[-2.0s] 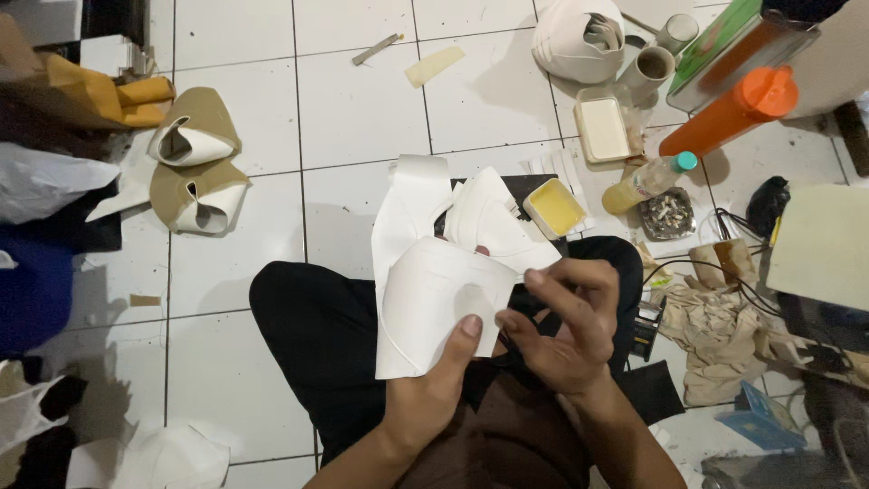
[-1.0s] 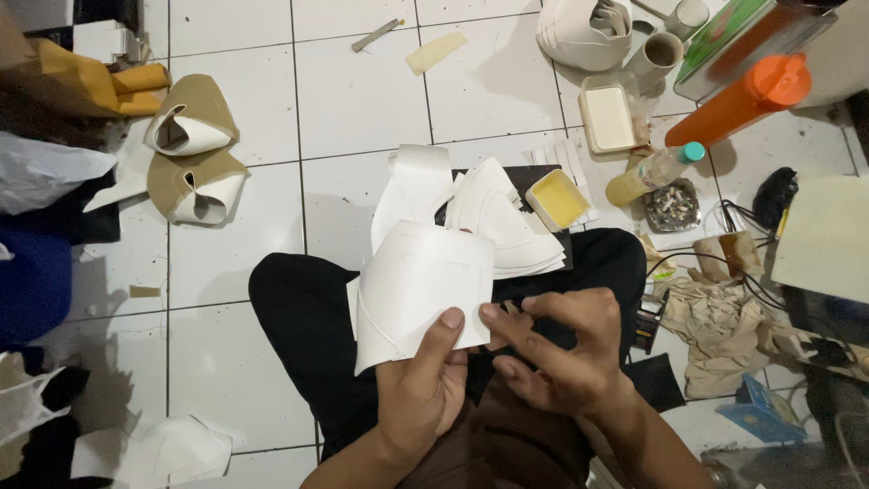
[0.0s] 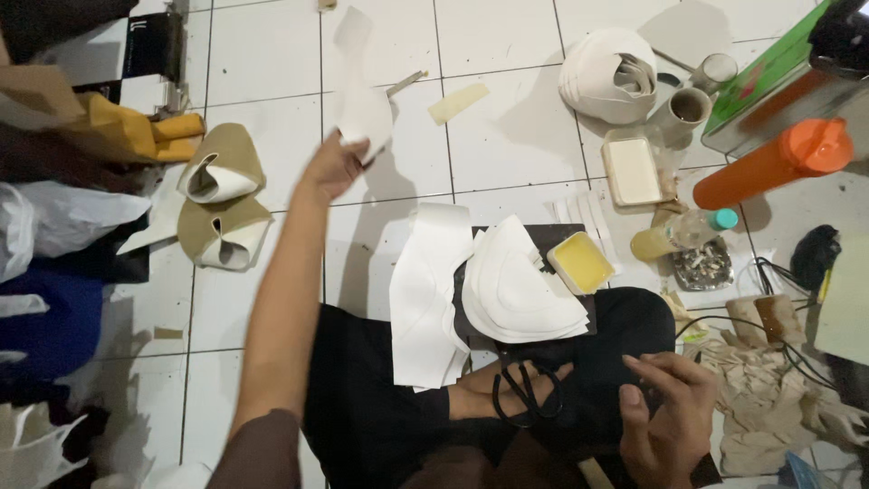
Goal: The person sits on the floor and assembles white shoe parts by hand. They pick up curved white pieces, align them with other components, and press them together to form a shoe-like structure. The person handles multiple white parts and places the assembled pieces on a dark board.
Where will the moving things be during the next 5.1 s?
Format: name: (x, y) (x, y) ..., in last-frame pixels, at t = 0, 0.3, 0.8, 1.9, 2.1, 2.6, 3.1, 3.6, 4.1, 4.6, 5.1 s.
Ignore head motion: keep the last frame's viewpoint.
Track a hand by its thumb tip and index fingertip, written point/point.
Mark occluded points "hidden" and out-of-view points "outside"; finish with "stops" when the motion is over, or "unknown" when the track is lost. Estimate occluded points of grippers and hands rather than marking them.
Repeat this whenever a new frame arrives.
white curved shoe upper panel: (358, 98) (378, 162) (380, 176) stops
white curved shoe upper panel: (425, 292) (425, 292) (425, 292) (469, 318) (474, 413) outside outside outside (423, 344) (432, 418) (447, 448)
left hand: (374, 149)/(360, 124) (389, 217)/(378, 203) (427, 225)/(408, 210) (461, 296)/(464, 289) (496, 376)/(501, 364) (518, 452)/(531, 441) (517, 444)/(522, 442) (506, 418)/(530, 401) (357, 262)/(367, 261) (503, 435)/(498, 342) (492, 447)/(485, 377)
right hand: (635, 390)/(634, 365) (635, 376)/(635, 356) (565, 282)/(581, 266) (593, 314)/(606, 309) (599, 369)/(594, 356) (550, 442)/(532, 431) (564, 441)/(536, 444) (597, 475)/(550, 487) (573, 453)/(629, 364) (517, 433)/(609, 342) (536, 449)/(556, 396)

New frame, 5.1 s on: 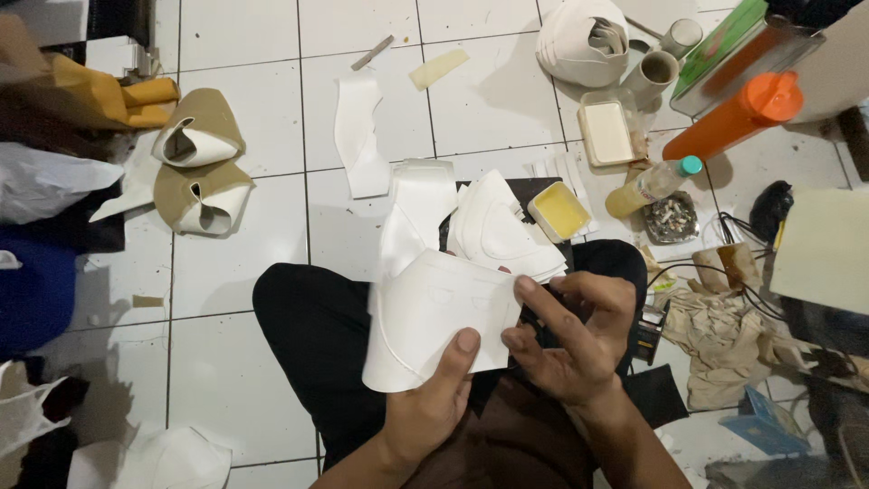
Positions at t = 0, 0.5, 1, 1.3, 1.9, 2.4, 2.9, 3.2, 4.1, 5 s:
white curved shoe upper panel: (432, 312) (434, 303) (417, 283) (341, 198) (321, 124) (364, 131) stops
white curved shoe upper panel: (414, 217) (414, 217) (414, 217) (414, 217) (414, 217) (414, 217) (414, 217) (414, 217) (443, 223) (482, 383)
left hand: (475, 344)/(466, 291) (467, 330)/(450, 267) (440, 301)/(407, 261) (314, 210)/(316, 199) (362, 107)/(347, 92) (394, 98)/(398, 111) (442, 204)/(399, 182) (435, 203)/(389, 187) (434, 232)/(432, 229) (503, 370)/(512, 370)
right hand: (514, 337)/(531, 290) (508, 351)/(509, 305) (489, 408)/(491, 348) (638, 364)/(623, 313) (630, 306)/(626, 286) (569, 256)/(579, 231) (550, 230)/(556, 225) (561, 250)/(569, 243) (563, 257)/(579, 263) (548, 333)/(522, 335)

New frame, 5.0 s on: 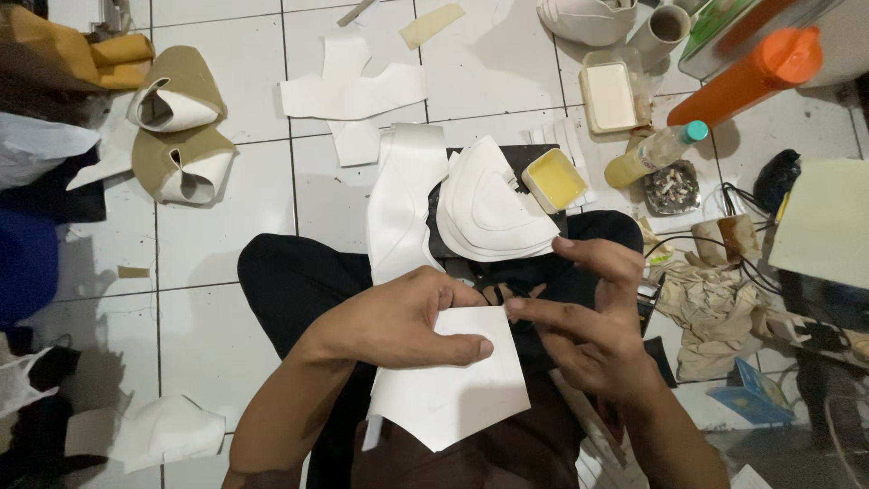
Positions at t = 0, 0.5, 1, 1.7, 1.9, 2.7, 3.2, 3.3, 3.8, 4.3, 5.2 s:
white curved shoe upper panel: (448, 380) (447, 365) (417, 292) (427, 285) (430, 290) (414, 285) (409, 273) (405, 272) (265, 71) outside (346, 100)
left hand: (489, 351)/(499, 349) (492, 331)/(513, 321) (424, 244)/(439, 231) (464, 314)/(446, 251) (469, 330)/(455, 258) (449, 322)/(425, 257) (444, 304)/(410, 248) (437, 300)/(405, 248) (274, 82)/(277, 82) outside (325, 143)/(301, 135)
right hand: (538, 311)/(510, 313) (558, 340)/(510, 347) (625, 381)/(613, 331) (498, 296)/(596, 222) (495, 301)/(571, 261) (494, 335)/(494, 305) (480, 347)/(487, 309) (478, 377)/(482, 333) (605, 311)/(599, 284) (598, 288)/(600, 269) (580, 271)/(586, 255)

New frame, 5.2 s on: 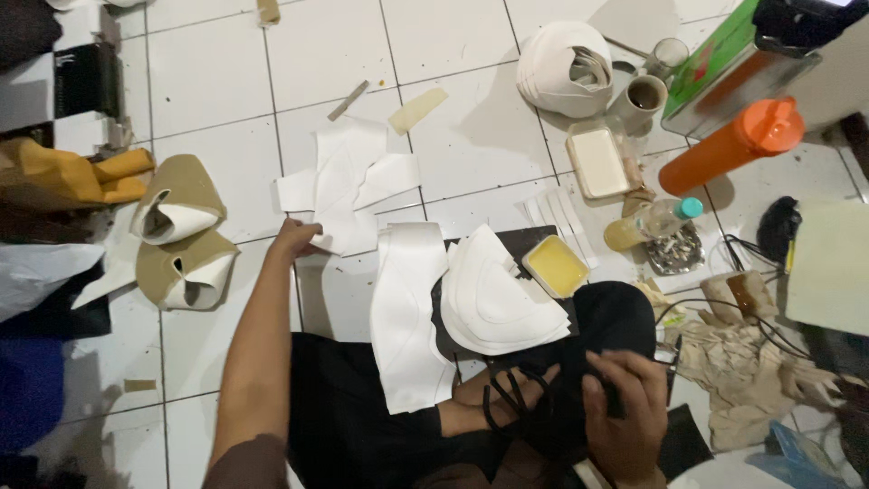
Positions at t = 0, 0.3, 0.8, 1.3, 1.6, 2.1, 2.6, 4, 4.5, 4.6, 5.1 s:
white curved shoe upper panel: (339, 187) (341, 211) stops
white curved shoe upper panel: (406, 316) (406, 316) (406, 316) (459, 345) outside outside outside (435, 455) (434, 441) (430, 444) (336, 334)
left hand: (322, 233)/(298, 225) (359, 233)/(346, 229) (426, 272)/(389, 255) (447, 313)/(444, 318) (502, 432)/(506, 427) (508, 454)/(510, 447) (501, 438)/(531, 414) (483, 483)/(458, 413) (479, 478)/(457, 408) (473, 479)/(443, 400) (363, 377)/(357, 358)
right hand: (594, 379)/(597, 360) (552, 307)/(566, 281) (565, 297)/(566, 283) (577, 333)/(583, 338) (552, 429)/(534, 419) (552, 451)/(530, 463) (579, 480)/outside (528, 473)/(548, 420) outside/(525, 439) outside/(519, 460) outside/(567, 474)

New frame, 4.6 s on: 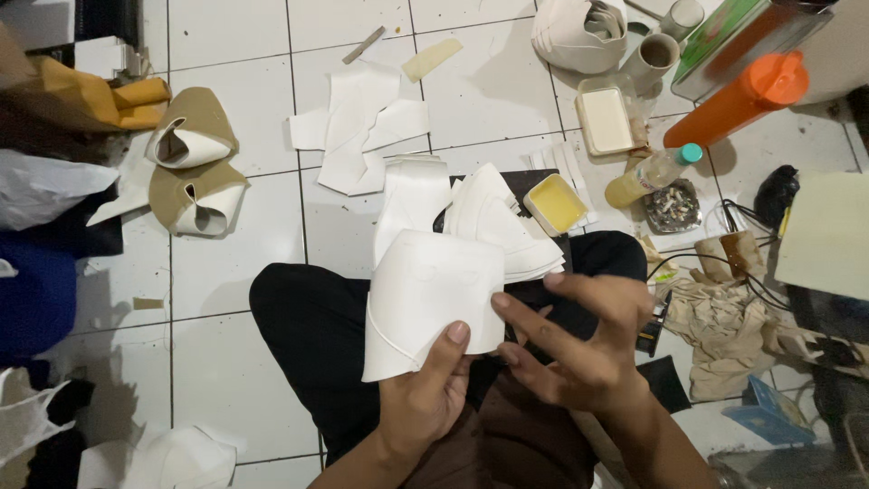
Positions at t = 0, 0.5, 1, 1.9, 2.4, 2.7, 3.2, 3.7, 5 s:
white curved shoe upper panel: (426, 296) (344, 229) (283, 40) (361, 120) stops
white curved shoe upper panel: (411, 201) (411, 201) (411, 201) (411, 201) (411, 201) (429, 225) (419, 183) (436, 359) (446, 345)
left hand: (462, 337)/(440, 279) (365, 274)/(361, 256) (304, 54)/(300, 55) (441, 203)/(398, 174) (430, 197)/(386, 167) (430, 199)/(394, 180) (422, 200)/(423, 207) (483, 333)/(484, 336) (470, 305)/(498, 291)
right hand: (505, 351)/(506, 310) (555, 404)/(549, 343) (592, 310)/(587, 289) (537, 220)/(549, 210) (557, 250)/(566, 237) (559, 249)/(571, 235) (559, 248)/(575, 247) (517, 325)/(497, 316) (546, 334)/(505, 342)

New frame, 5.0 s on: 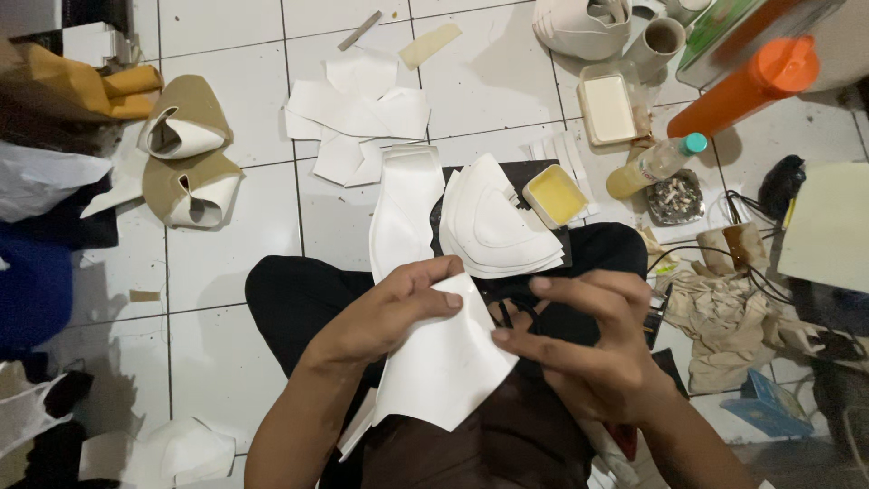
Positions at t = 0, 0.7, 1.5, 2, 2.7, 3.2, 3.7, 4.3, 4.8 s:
white curved shoe upper panel: (437, 360) (375, 240) (367, 256) (373, 264) (352, 294) (388, 314) (384, 297) (328, 250) (282, 59)
left hand: (467, 306)/(496, 291) (318, 199)/(326, 197) (387, 285)/(322, 219) (408, 289)/(334, 230) (410, 302)/(314, 253) (436, 331)/(352, 268) (427, 318)/(345, 255) (362, 297)/(353, 269) (269, 88)/(284, 90)
right hand: (545, 337)/(502, 345) (506, 422)/(578, 277) (559, 214)/(570, 190) (548, 222)/(549, 213) (568, 253)/(580, 252) (506, 312)/(481, 278) (497, 337)/(468, 300) (527, 393)/(511, 337) (586, 320)/(577, 295)

